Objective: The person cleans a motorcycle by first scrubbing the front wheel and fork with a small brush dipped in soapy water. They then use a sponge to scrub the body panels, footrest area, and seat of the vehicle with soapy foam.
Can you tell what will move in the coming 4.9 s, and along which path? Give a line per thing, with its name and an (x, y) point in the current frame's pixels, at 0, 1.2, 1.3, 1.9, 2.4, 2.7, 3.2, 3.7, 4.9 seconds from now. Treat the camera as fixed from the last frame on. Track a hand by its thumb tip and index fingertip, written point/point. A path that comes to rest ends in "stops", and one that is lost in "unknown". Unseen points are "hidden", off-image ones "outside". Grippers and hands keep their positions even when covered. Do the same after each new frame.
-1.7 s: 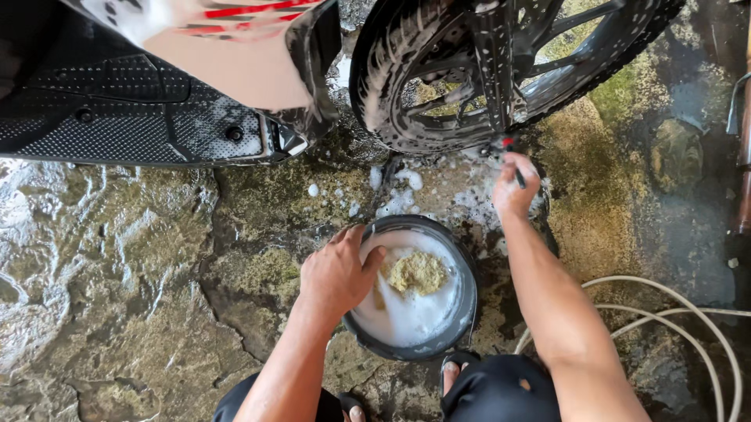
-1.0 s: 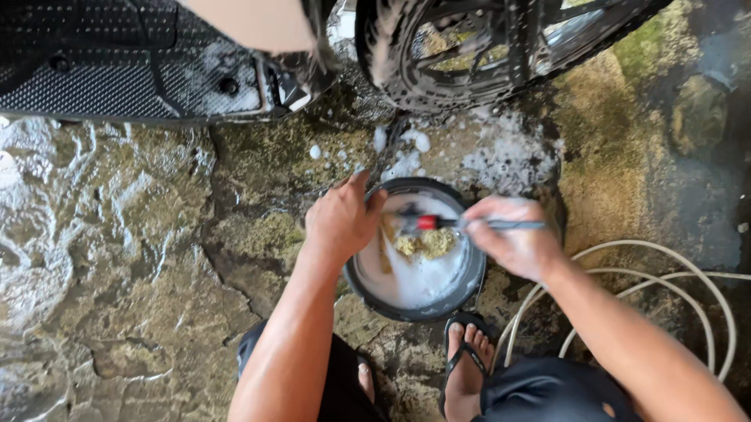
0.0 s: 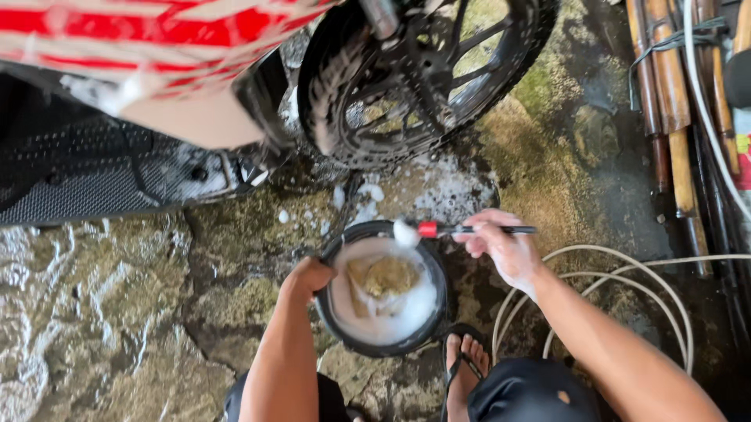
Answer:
small black brush with red collar: (465, 230) (571, 23) (497, 50) (513, 58) (474, 60) (510, 46) (481, 51) (601, 0) (529, 80)
left hand: (334, 279)/(328, 279) (379, 251)/(369, 254) (373, 249)/(367, 251) (415, 259)/(384, 232) (388, 252)/(376, 255) (387, 250)/(372, 254) (392, 251)/(376, 251) (392, 253)/(371, 249) (395, 254)/(365, 229)
right hand: (475, 232)/(467, 231) (556, 37)/(545, 31) (552, 43)/(539, 39) (502, 87)/(505, 64) (476, 74)/(469, 68) (526, 54)/(516, 50) (479, 80)/(479, 54) (606, 10)/outside (526, 101)/(524, 93)

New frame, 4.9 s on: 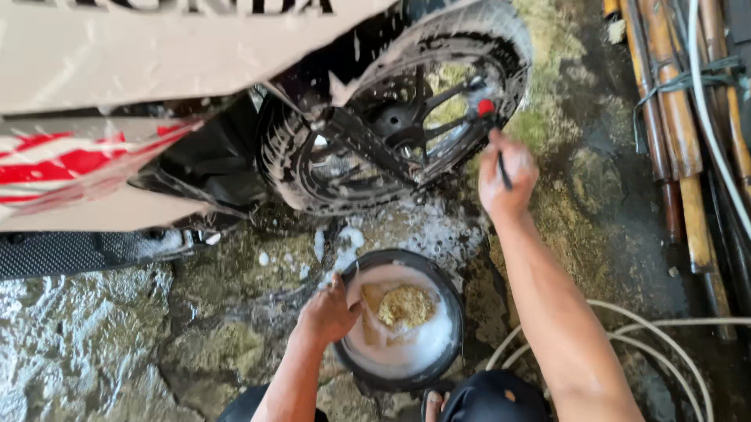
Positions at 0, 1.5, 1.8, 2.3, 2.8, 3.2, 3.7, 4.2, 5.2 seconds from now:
small black brush with red collar: (494, 135) (445, 124) (428, 134) (453, 133) (463, 157) (481, 137) (490, 147) (527, 152) (570, 112)
right hand: (492, 155)/(489, 148) (444, 136)/(437, 134) (430, 135)/(422, 148) (452, 142)/(445, 143) (467, 159)/(459, 158) (479, 146)/(475, 146) (487, 159)/(482, 163) (527, 164)/(524, 158) (582, 119)/(575, 115)

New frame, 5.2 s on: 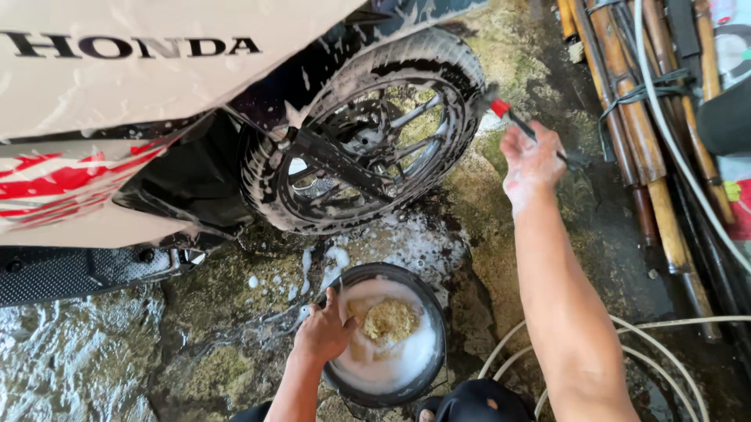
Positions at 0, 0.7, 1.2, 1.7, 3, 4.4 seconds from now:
small black brush with red collar: (524, 129) (371, 112) (393, 147) (401, 300) (248, 210) (315, 194)
left hand: (358, 324)/(330, 295) (352, 327)/(327, 300) (336, 325)/(320, 299) (316, 340)/(311, 312) (216, 325)/(231, 305) (206, 326)/(220, 314)
right hand: (534, 135)/(531, 132) (364, 114)/(355, 114) (393, 154)/(383, 150) (395, 303)/(394, 309) (255, 230)/(254, 212) (340, 227)/(330, 211)

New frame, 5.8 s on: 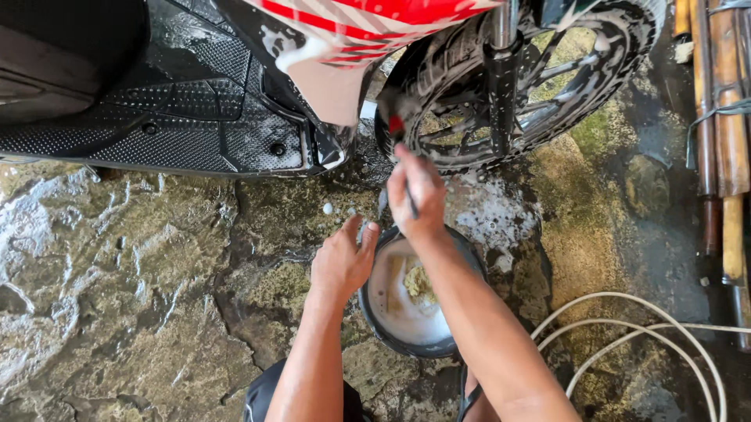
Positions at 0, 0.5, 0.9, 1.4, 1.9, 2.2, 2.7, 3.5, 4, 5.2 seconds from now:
small black brush with red collar: (401, 156) (399, 157) (416, 190) (425, 187) (491, 170) (466, 175) (470, 158) (487, 173) (491, 190) (585, 141)
left hand: (376, 230)/(363, 225) (370, 232)/(356, 226) (385, 236)/(370, 229) (396, 234)/(379, 228) (408, 246)/(391, 237) (410, 247)/(394, 239) (408, 243)/(391, 232) (400, 254)/(383, 240) (408, 255)/(385, 244) (407, 259)/(391, 258)
right hand: (399, 173)/(395, 156) (395, 172)/(390, 158) (414, 202)/(407, 193) (426, 198)/(418, 193) (489, 177)/(484, 176) (469, 185)/(462, 179) (463, 175)/(465, 159) (482, 178)/(478, 174) (498, 195)/(492, 191) (593, 141)/(575, 141)

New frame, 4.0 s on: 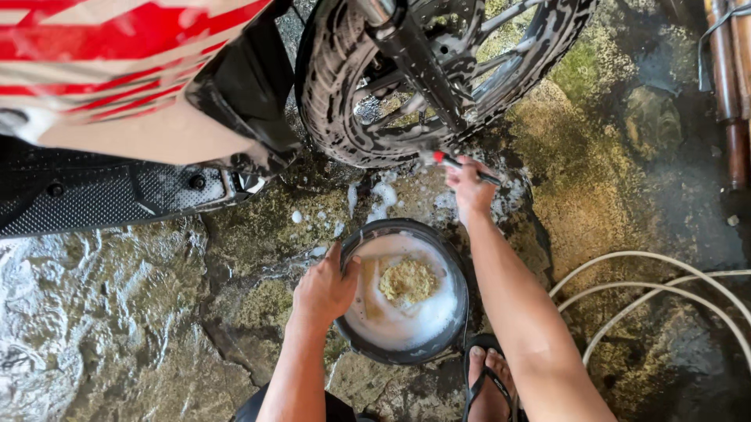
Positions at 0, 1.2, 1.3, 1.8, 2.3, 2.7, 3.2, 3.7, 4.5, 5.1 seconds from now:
small black brush with red collar: (459, 166) (493, 106) (493, 114) (457, 85) (463, 63) (477, 61) (439, 69) (512, 137) (514, 139) (452, 245)
left hand: (362, 266)/(343, 254) (366, 267)/(353, 266) (372, 268)/(352, 265) (365, 273)/(348, 267) (332, 281)/(313, 269) (320, 286)/(303, 277) (323, 278)/(307, 266) (338, 274)/(322, 263) (362, 277)/(344, 264) (339, 269)/(326, 270)
right hand: (467, 171)/(460, 168) (541, 101)/(521, 104) (536, 120)/(517, 116) (488, 116)/(465, 99) (421, 133)/(407, 104) (403, 133)/(387, 121) (359, 142)/(338, 127) (494, 166)/(483, 158) (497, 169)/(486, 159) (427, 265)/(418, 263)

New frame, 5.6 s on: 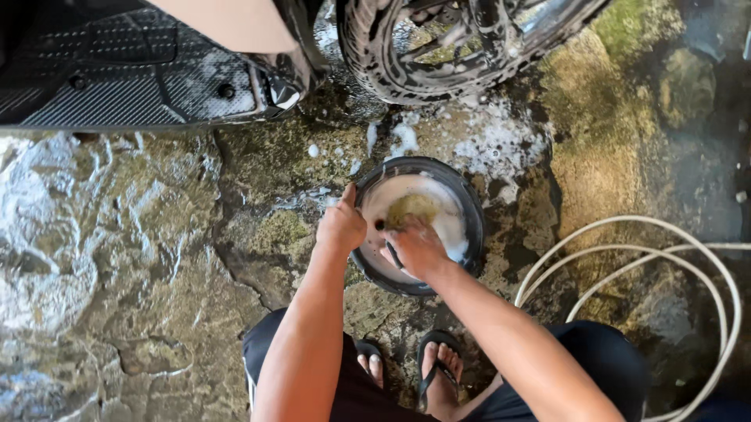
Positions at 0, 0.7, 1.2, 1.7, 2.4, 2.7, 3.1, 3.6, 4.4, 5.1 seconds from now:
small black brush with red collar: (388, 243) (373, 238) stops
black plastic bucket: (417, 225) (415, 226) (411, 224) (415, 224) (328, 244) (289, 245) (282, 244) (242, 253) stops
yellow sponge: (413, 213) hidden hidden (408, 225) hidden hidden hidden (201, 182) (112, 26) (161, 45)
left hand: (357, 218)/(352, 196) (358, 243)/(345, 224) (358, 242)/(340, 223) (376, 254)/(370, 237) (270, 252)/(272, 228) (233, 250)/(244, 229) (230, 229)/(239, 221) (171, 214)/(182, 197) (52, 234)/(47, 202) (43, 158)/(10, 104)
right hand: (381, 254)/(388, 249) (426, 214)/(424, 209) (409, 221)/(404, 212) (412, 235)/(400, 221) (321, 269)/(330, 227) (281, 261)/(271, 231) (266, 277)/(238, 253) (157, 202)/(128, 180) (41, 67)/(49, 21) (101, 76)/(93, 26)

